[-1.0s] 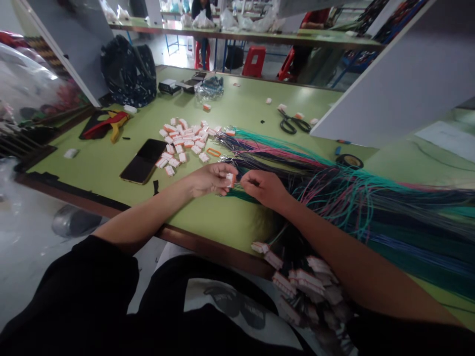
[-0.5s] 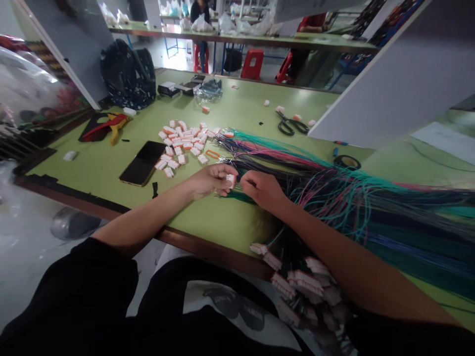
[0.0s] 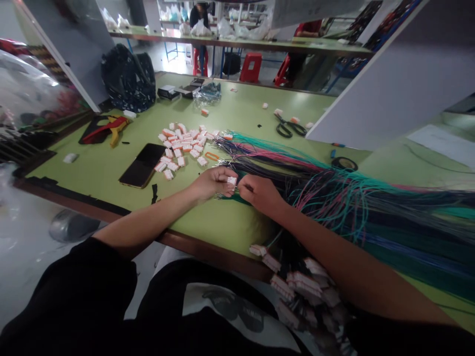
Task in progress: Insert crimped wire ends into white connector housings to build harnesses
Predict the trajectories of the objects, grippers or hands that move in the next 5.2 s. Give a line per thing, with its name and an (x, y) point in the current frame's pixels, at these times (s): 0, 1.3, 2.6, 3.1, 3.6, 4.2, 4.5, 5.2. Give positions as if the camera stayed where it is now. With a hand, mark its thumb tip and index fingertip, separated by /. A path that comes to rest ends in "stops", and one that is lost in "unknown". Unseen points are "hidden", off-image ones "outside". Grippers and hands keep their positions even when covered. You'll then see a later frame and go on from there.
white connector housing: (232, 182) (229, 197) (229, 197) (229, 195) (232, 188) stops
thin dark crimped wire: hidden hidden hidden (259, 177) (241, 184) (241, 187) (242, 188) (242, 192)
left hand: (239, 189)/(234, 178) (235, 203)/(231, 196) (236, 207)/(232, 198) (237, 202)/(232, 194) (237, 194)/(235, 184) (236, 193)/(234, 183) (237, 194)/(235, 184) (239, 197)/(237, 187)
right hand: (241, 189)/(243, 193) (254, 179)/(250, 181) (254, 177)/(251, 175) (262, 181)/(261, 184) (246, 185)/(244, 185) (247, 188)/(246, 190) (248, 190)/(247, 191) (250, 192)/(247, 195)

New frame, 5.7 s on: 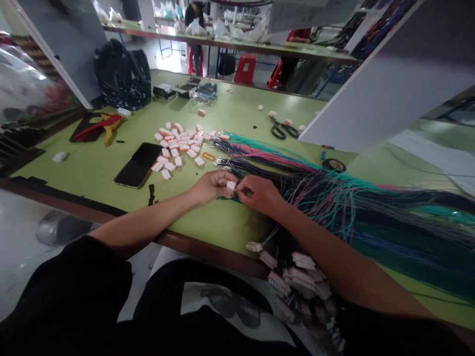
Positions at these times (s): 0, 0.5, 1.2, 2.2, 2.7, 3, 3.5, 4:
right hand: (241, 191)/(239, 194) (241, 189)/(240, 193) (237, 191)/(238, 195) (245, 182)/(241, 181) (246, 187)/(243, 191) (244, 189)/(242, 193) (239, 188)/(238, 195) (237, 188)/(236, 195)

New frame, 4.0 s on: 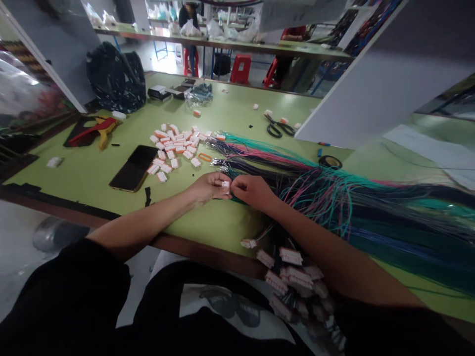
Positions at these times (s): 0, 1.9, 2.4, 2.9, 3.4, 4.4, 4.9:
white connector housing: (226, 185) (227, 189) (226, 188) (227, 188) (227, 188) (229, 194) (228, 192)
thin crimped wire: hidden (296, 151) (238, 183) (238, 186) (235, 188) hidden hidden
right hand: (233, 188)/(233, 195) (288, 149)/(281, 154) (241, 182)/(236, 183) (244, 185)/(242, 188) (240, 187)/(238, 191) (269, 165)/(266, 163) (276, 162)/(272, 162)

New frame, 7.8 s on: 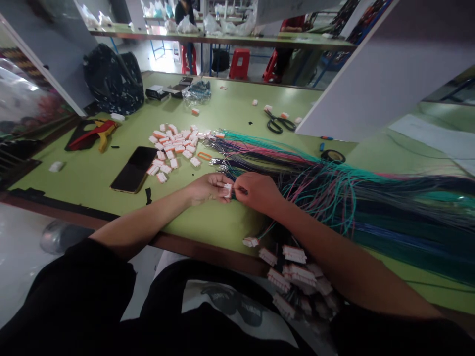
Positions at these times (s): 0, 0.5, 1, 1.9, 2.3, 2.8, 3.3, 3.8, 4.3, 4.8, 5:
thin crimped wire: hidden hidden (304, 145) (235, 178) (238, 184) (239, 185) (237, 186) hidden hidden hidden hidden
thin crimped wire: hidden hidden hidden hidden hidden hidden hidden hidden (288, 150) (265, 158) (252, 163)
right hand: (240, 188)/(237, 193) (239, 188)/(238, 193) (308, 144)/(305, 149) (241, 178)/(233, 179) (243, 184)/(240, 188) (246, 185)/(245, 190) (243, 185)/(241, 191) (245, 175)/(241, 178) (290, 152)/(286, 152) unknown

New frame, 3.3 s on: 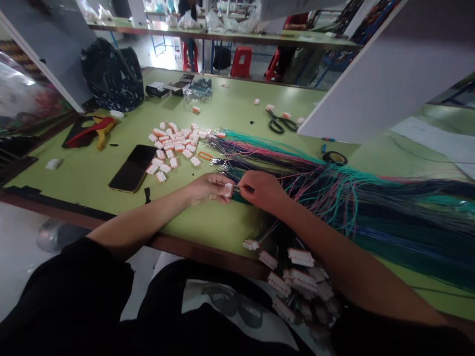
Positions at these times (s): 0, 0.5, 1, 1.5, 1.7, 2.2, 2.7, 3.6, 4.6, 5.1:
white connector housing: (229, 189) (229, 191) (231, 192) (230, 192) (230, 190) (229, 190) (229, 190) (230, 194) (271, 148) (289, 143)
thin crimped wire: hidden hidden (289, 150) (266, 159) (253, 164) (246, 184) (242, 187) (237, 192) hidden hidden
left hand: (233, 193)/(233, 187) (235, 193)/(233, 188) (234, 196)/(235, 190) (234, 196)/(235, 188) (234, 194)/(234, 187) (235, 196)/(233, 187) (235, 197)/(233, 188) (235, 198)/(235, 190) (286, 167)/(280, 166) (293, 165)/(298, 171)
right hand: (243, 186)/(242, 192) (246, 176)/(242, 179) (292, 152)/(288, 153) unknown

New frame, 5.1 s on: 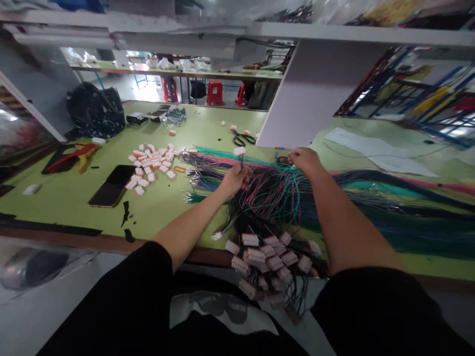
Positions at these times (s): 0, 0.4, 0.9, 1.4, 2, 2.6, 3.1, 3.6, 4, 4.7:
white connector housing: (239, 151) (245, 152) (258, 157) (242, 153) (244, 153) (257, 164) (264, 167) (257, 160) stops
black tape roll: (285, 161) (281, 158) (259, 151) (264, 158) (256, 174) (255, 177) (257, 186) (254, 177) stops
left hand: (246, 168)/(249, 172) (249, 168)/(251, 171) (252, 172)/(250, 172) (240, 169)/(236, 168) (241, 168)/(235, 167) (254, 178)/(254, 176) (251, 182)/(252, 180) (252, 175)/(251, 175) (248, 176)/(250, 175) (246, 175)/(246, 178)
right hand: (286, 156)/(283, 160) (279, 162)/(279, 163) (251, 162)/(256, 154) (258, 167)/(260, 163) (262, 172)/(258, 169) (253, 176)/(258, 175) (252, 177)/(259, 181) (253, 179)/(245, 172) stops

